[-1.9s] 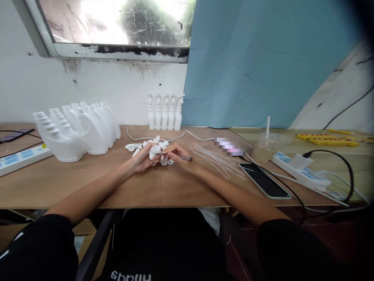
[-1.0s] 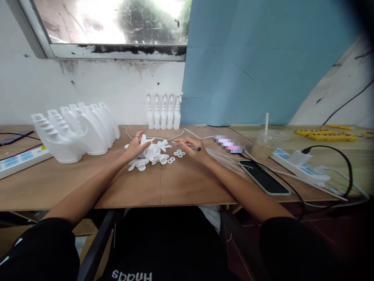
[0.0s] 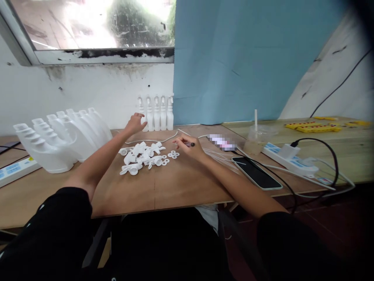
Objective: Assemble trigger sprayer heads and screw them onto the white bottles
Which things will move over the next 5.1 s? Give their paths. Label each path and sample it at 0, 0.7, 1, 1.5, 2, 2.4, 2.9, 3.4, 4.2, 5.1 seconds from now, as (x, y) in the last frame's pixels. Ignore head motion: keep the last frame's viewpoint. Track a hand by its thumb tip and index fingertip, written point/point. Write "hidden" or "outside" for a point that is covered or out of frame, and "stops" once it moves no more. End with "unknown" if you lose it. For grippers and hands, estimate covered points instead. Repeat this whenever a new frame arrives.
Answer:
metal pick tool with dark handle: (186, 144) (191, 140) (191, 139) (190, 137) (195, 133) (199, 128) hidden hidden hidden (201, 126)
white plastic bottle: (144, 121) (144, 121) (145, 122) (163, 132) (170, 135) (171, 128) (165, 140) (162, 154) (163, 155) (153, 148)
white trigger sprayer head: (140, 101) (144, 102) (146, 103) (181, 141) (187, 142) (195, 129) (199, 122) (193, 119) (190, 124) (205, 117)
left hand: (147, 123)/(144, 117) (149, 108)/(142, 96) (142, 102)/(137, 89) (154, 135)/(163, 126) (163, 142)/(167, 132) (160, 132)/(164, 124) (159, 150)/(160, 134) (155, 146)/(156, 140) (157, 148)/(157, 142) (138, 134)/(138, 132)
right hand: (177, 141)/(177, 146) (179, 136)/(178, 141) (178, 136)/(178, 142) (179, 136)/(180, 143) (186, 130)/(188, 137) (192, 122)/(191, 133) (190, 127)/(193, 128) (189, 130)/(188, 130) (187, 129)/(186, 129) (207, 115)/(200, 120)

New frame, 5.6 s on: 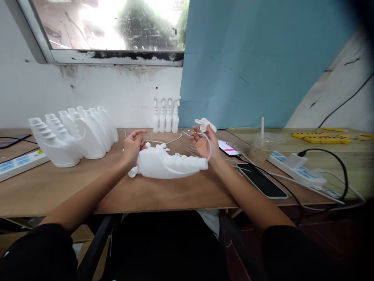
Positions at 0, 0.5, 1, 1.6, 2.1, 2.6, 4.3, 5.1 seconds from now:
metal pick tool with dark handle: (199, 135) (202, 158) (217, 149) (244, 146) (262, 145) (253, 129) (176, 159) (173, 167)
white plastic bottle: (164, 164) (177, 242) (177, 214) (73, 169) (81, 147) (85, 146) stops
white trigger sprayer head: (205, 125) (210, 135) (236, 128) (301, 124) (264, 126) (237, 114) (156, 148) (150, 150)
thin translucent dip tube: (209, 144) (218, 180) (204, 166) (254, 165) (227, 166) (241, 162) hidden hidden
left hand: (146, 131)/(145, 131) (175, 215)/(193, 225) (166, 229)/(178, 207) (68, 152)/(64, 145) (88, 134)/(68, 129) unknown
right hand: (207, 122)/(201, 126) (213, 142)/(200, 146) (233, 133)/(220, 134) (288, 131)/(278, 133) (251, 133)/(250, 131) (232, 118)/(236, 124) (167, 159)/(161, 147) (164, 166)/(160, 163)

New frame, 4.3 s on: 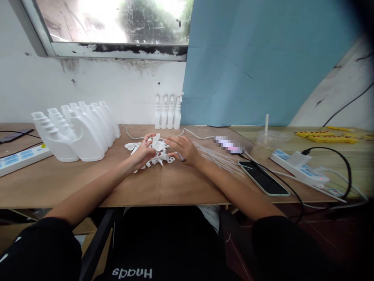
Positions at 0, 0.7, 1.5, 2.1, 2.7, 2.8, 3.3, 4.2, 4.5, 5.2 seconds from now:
metal pick tool with dark handle: (178, 155) (175, 163) (183, 150) (181, 149) (176, 168) (175, 167) (181, 156) (192, 144) (186, 149) (196, 141)
white trigger sprayer head: (158, 144) (152, 146) (158, 151) (156, 149) (154, 151) (153, 150) (151, 144) (147, 144) (146, 144) hidden
left hand: (158, 154)/(157, 136) (161, 149)/(154, 146) (162, 155)/(161, 151) (160, 156)/(156, 150) (162, 151)/(159, 150) (160, 151)/(158, 149) (157, 149)/(154, 143) (153, 145)/(150, 140) (152, 143)/(150, 142) (154, 132)/(153, 130)
right hand: (169, 155)/(163, 143) (166, 162)/(162, 159) (170, 146)/(171, 154) (171, 143)/(170, 149) (164, 165)/(155, 158) (163, 164)/(154, 157) (171, 152)/(163, 144) (184, 136)/(181, 149) (177, 145)/(177, 155) (186, 136)/(185, 144)

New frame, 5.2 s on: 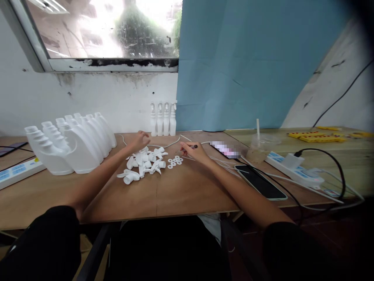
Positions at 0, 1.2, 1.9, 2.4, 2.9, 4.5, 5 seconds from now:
metal pick tool with dark handle: (191, 148) (199, 132) (196, 131) (193, 131) (178, 121) (203, 122) (194, 131)
white plastic bottle: (154, 125) (151, 125) (168, 157) (165, 146) (163, 163) hidden hidden
white trigger sprayer head: (153, 106) (156, 82) (191, 109) (194, 122) (197, 119) (215, 118) (203, 123)
thin translucent dip tube: hidden hidden hidden hidden hidden (192, 151) (192, 160)
left hand: (150, 140)/(149, 138) (160, 93)/(151, 75) (159, 145)/(171, 153) (172, 163)/(162, 136) (159, 152)/(173, 165) unknown
right hand: (180, 143)/(181, 151) (190, 125)/(186, 131) (192, 115)/(181, 118) (180, 127)/(183, 124) (191, 125)/(182, 122) (211, 119)/(206, 119) (199, 125)/(196, 128)

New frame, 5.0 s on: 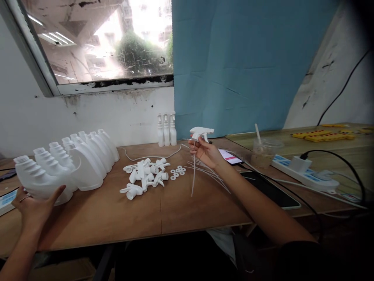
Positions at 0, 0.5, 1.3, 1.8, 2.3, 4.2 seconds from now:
metal pick tool with dark handle: (193, 141) (215, 132) (188, 149) (179, 166) (176, 173) (175, 176)
white trigger sprayer head: (201, 133) (203, 125) (179, 145) (153, 167) (150, 169) (150, 169)
thin translucent dip tube: (194, 170) (218, 166) (165, 158) hidden hidden hidden
right hand: (197, 135)/(195, 138) (202, 130)/(206, 135) (183, 149)/(181, 145) (170, 163)/(163, 161) (166, 172)/(162, 171) (164, 175)/(159, 179)

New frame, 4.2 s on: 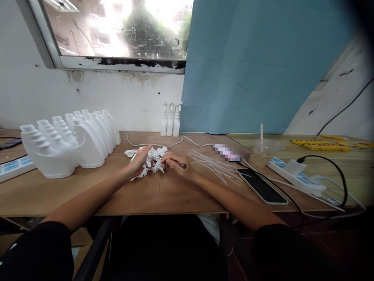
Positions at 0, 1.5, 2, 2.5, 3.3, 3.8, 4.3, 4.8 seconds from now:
metal pick tool with dark handle: (178, 163) (185, 151) (184, 152) (181, 161) (183, 155) (184, 152) (186, 155) (188, 153)
white trigger sprayer head: (153, 155) (138, 145) (139, 147) (141, 147) hidden hidden hidden hidden
white bottle with trigger sprayer: (164, 122) (164, 122) (164, 122) (164, 122) (164, 122) (164, 122) (165, 122) (156, 112)
left hand: (154, 144)/(152, 154) (143, 144)/(142, 141) (142, 145)/(142, 145) (139, 142)/(143, 144) unknown
right hand: (167, 161)/(161, 164) (181, 147)/(177, 150) (179, 150)/(176, 153) (175, 157)/(169, 159) unknown

